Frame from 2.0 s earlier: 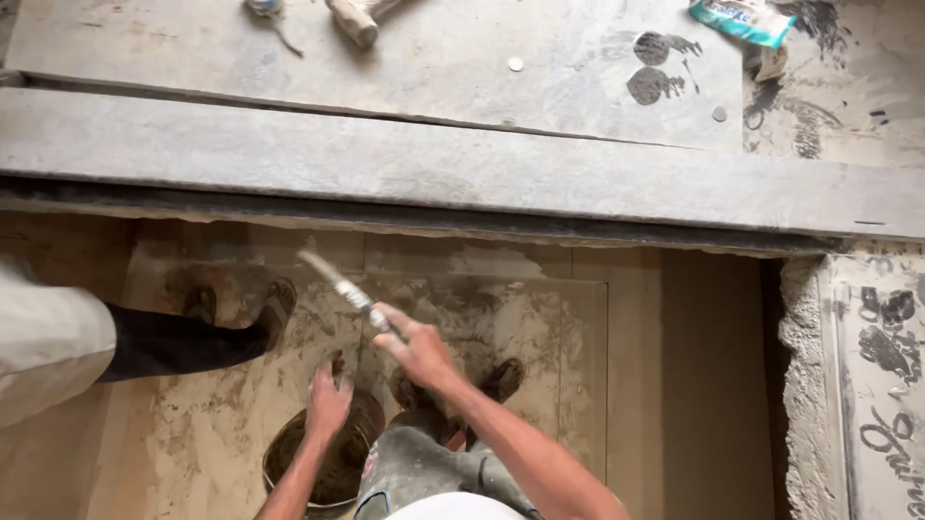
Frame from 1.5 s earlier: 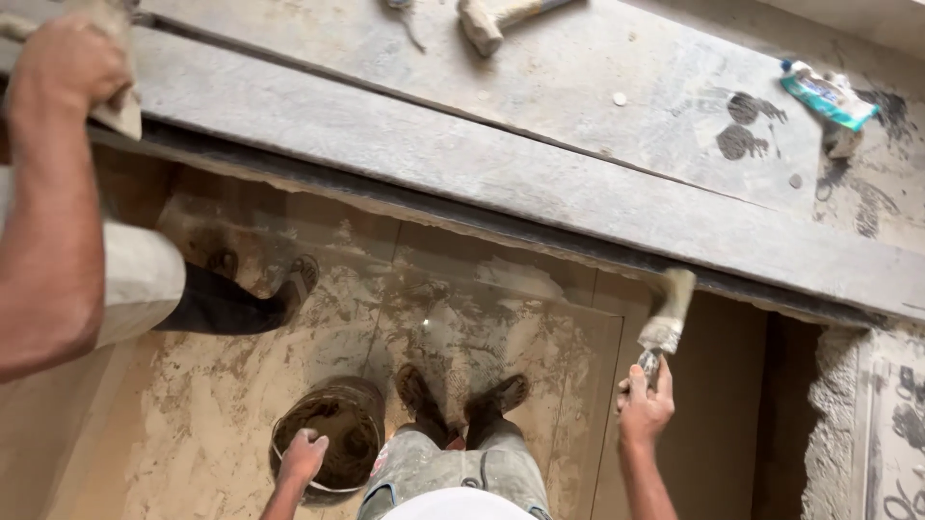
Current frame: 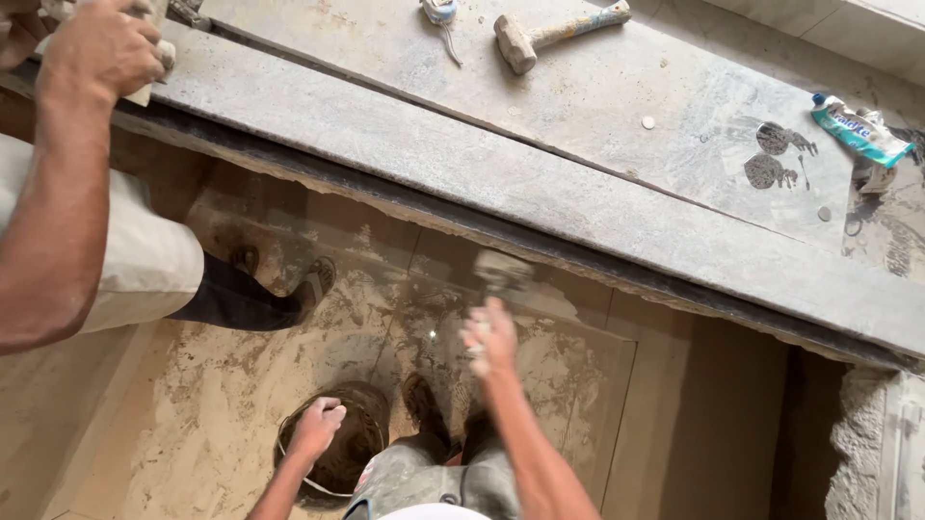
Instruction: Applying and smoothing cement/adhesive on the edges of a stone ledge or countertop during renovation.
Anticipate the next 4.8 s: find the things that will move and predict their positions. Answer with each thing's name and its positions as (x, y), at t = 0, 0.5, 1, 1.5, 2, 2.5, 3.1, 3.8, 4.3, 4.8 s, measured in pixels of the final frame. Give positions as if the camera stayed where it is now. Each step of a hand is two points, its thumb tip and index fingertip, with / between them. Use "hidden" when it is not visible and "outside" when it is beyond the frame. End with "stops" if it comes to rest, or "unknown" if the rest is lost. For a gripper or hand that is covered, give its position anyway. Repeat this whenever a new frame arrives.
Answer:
wide paintbrush: (500, 277) (515, 393) (616, 477) (657, 388) (724, 412) (713, 472) (694, 474) (574, 350) (525, 330) (476, 292)
left hand: (342, 406)/(337, 401) (378, 217)/(399, 217) (431, 236)/(457, 230) (565, 286)/(601, 283) (643, 303)/(682, 300) (732, 323)/(766, 324) (652, 307)/(688, 304) (294, 235)/(335, 204) (212, 102)/(213, 105) (144, 48)/(148, 75)
right hand: (489, 304)/(483, 308) (523, 423)/(525, 414) (605, 493)/(606, 486) (655, 430)/(652, 415) (713, 451)/(712, 438) (692, 504)/(695, 496) (673, 506)/(677, 497) (583, 393)/(587, 378) (537, 360)/(542, 343) (490, 315)/(504, 304)

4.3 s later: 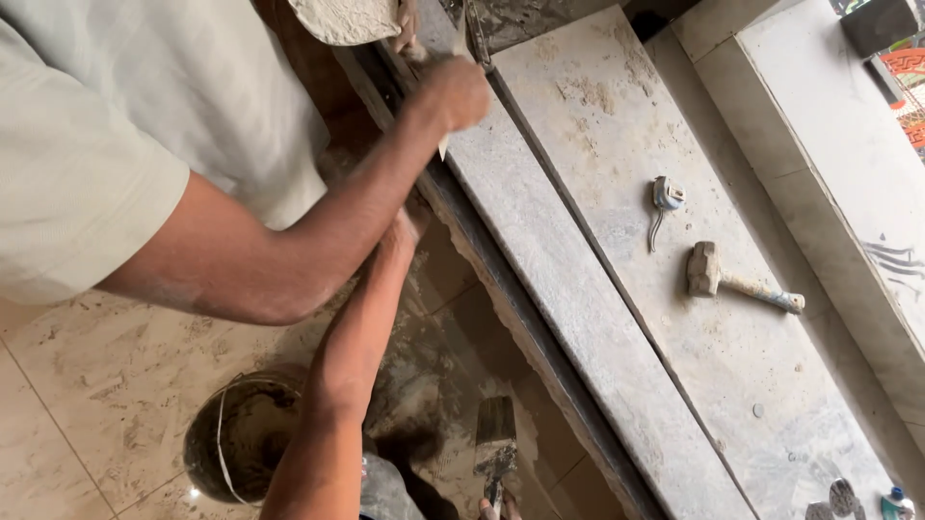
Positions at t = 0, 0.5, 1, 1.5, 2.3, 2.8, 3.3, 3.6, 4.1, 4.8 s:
wide paintbrush: (494, 454) (489, 398) (474, 385) (468, 379) outside outside outside (515, 384) outside outside
left hand: (437, 115)/(435, 117) (433, 49)/(418, 69) (430, 77)/(421, 83) (433, 216)/(442, 217) (497, 282)/(487, 268) (509, 272)/(465, 243) (469, 285)/(446, 253) (439, 290)/(426, 260) (517, 342)/(534, 308) (521, 397)/(572, 379)
right hand: (487, 491)/(500, 476) (488, 432)/(502, 426) (474, 441)/(483, 427) (465, 428)/(482, 401) outside unknown

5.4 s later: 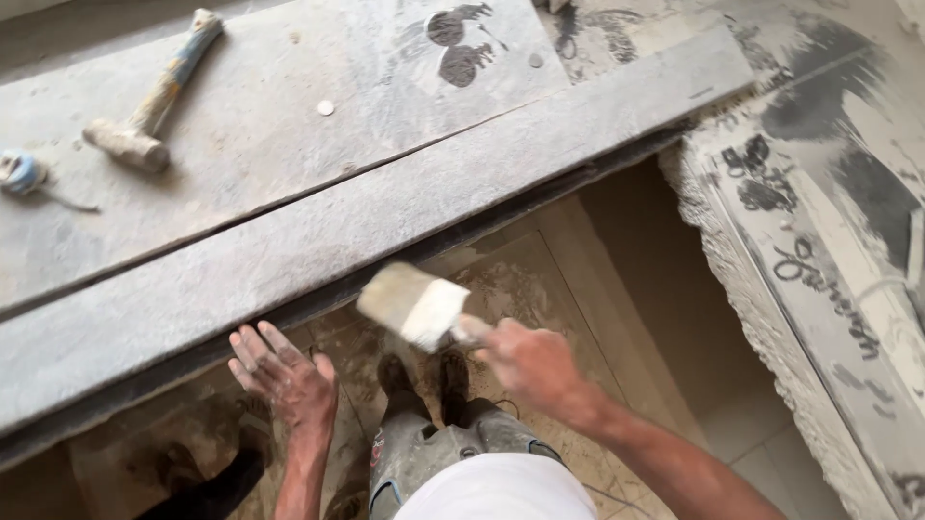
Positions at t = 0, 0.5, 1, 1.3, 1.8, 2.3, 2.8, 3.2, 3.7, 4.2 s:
wide paintbrush: (432, 313) (603, 207) (726, 138) (905, 63) (699, 150) (631, 170) (553, 193) (267, 309) outside outside
left hand: (319, 355)/(262, 324) (299, 352)/(256, 335) (306, 359)/(241, 346) (301, 363)/(236, 352) (297, 373)/(233, 360) (306, 353)/(255, 346) (309, 361)/(257, 329) (313, 444)/(263, 446) outside outside
right hand: (491, 346)/(491, 327) (650, 246)/(639, 217) (780, 155)/(766, 139) (921, 94)/(908, 91) (770, 151)/(738, 145) unknown

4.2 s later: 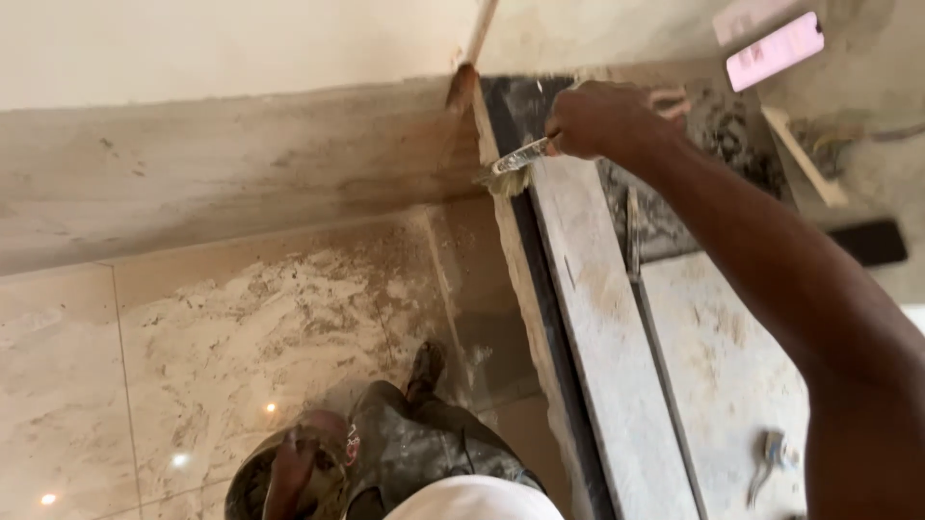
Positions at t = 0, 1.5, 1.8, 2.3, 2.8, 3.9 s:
wide paintbrush: (517, 160) hidden (531, 60) (489, 65) (515, 63) (640, 52)
left hand: (317, 437)/(298, 432) (256, 306)/(245, 309) (280, 309)/(270, 311) (266, 332)/(254, 330) (294, 295)/(281, 299) (315, 225)/(311, 222)
right hand: (561, 152)/(565, 156) outside (565, 38)/(586, 34) (555, 72)/(533, 63) (590, 70)/(557, 62) (635, 103)/(646, 92)

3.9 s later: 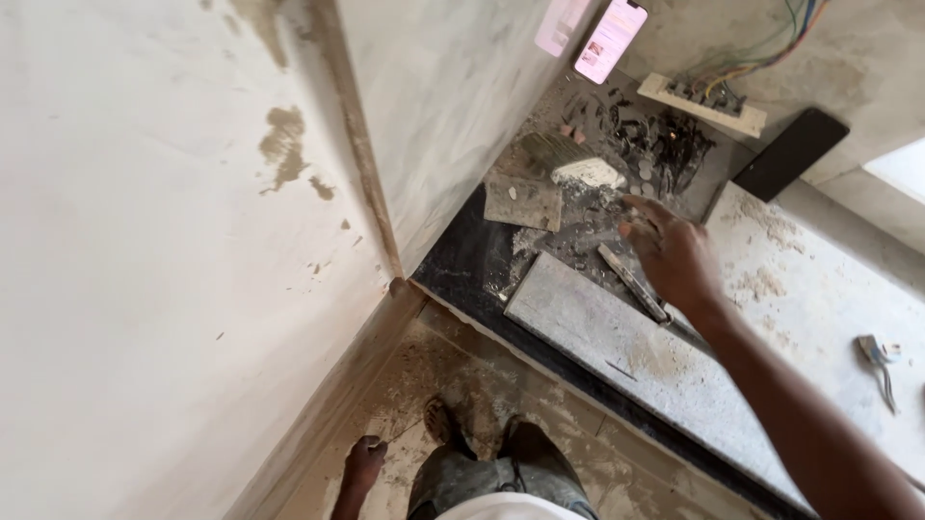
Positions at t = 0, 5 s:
left hand: (387, 440)/(378, 436) outside
right hand: (626, 225)/(620, 201) outside

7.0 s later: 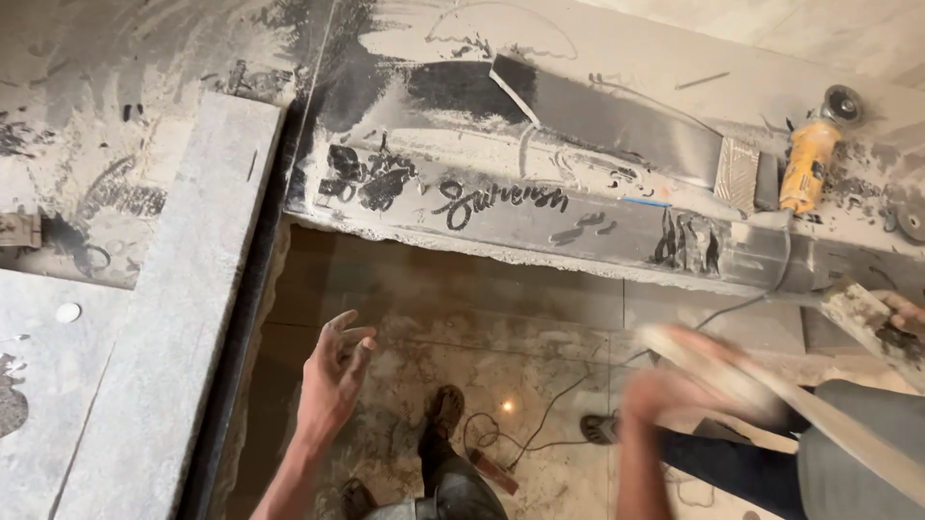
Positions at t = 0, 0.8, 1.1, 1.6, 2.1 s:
pointed masonry trowel: (795, 404) (812, 290) (591, 284) (487, 370) (536, 268)
left hand: (370, 340)/(350, 312) (387, 386)/(381, 365) (410, 389)/(404, 372) (450, 328)/(473, 330) (387, 329)/(386, 308)
right hand: (646, 319)/(659, 314) (702, 301)/(733, 301) (572, 343)/(585, 352) (519, 390)/(528, 370) (536, 308)/(541, 312)

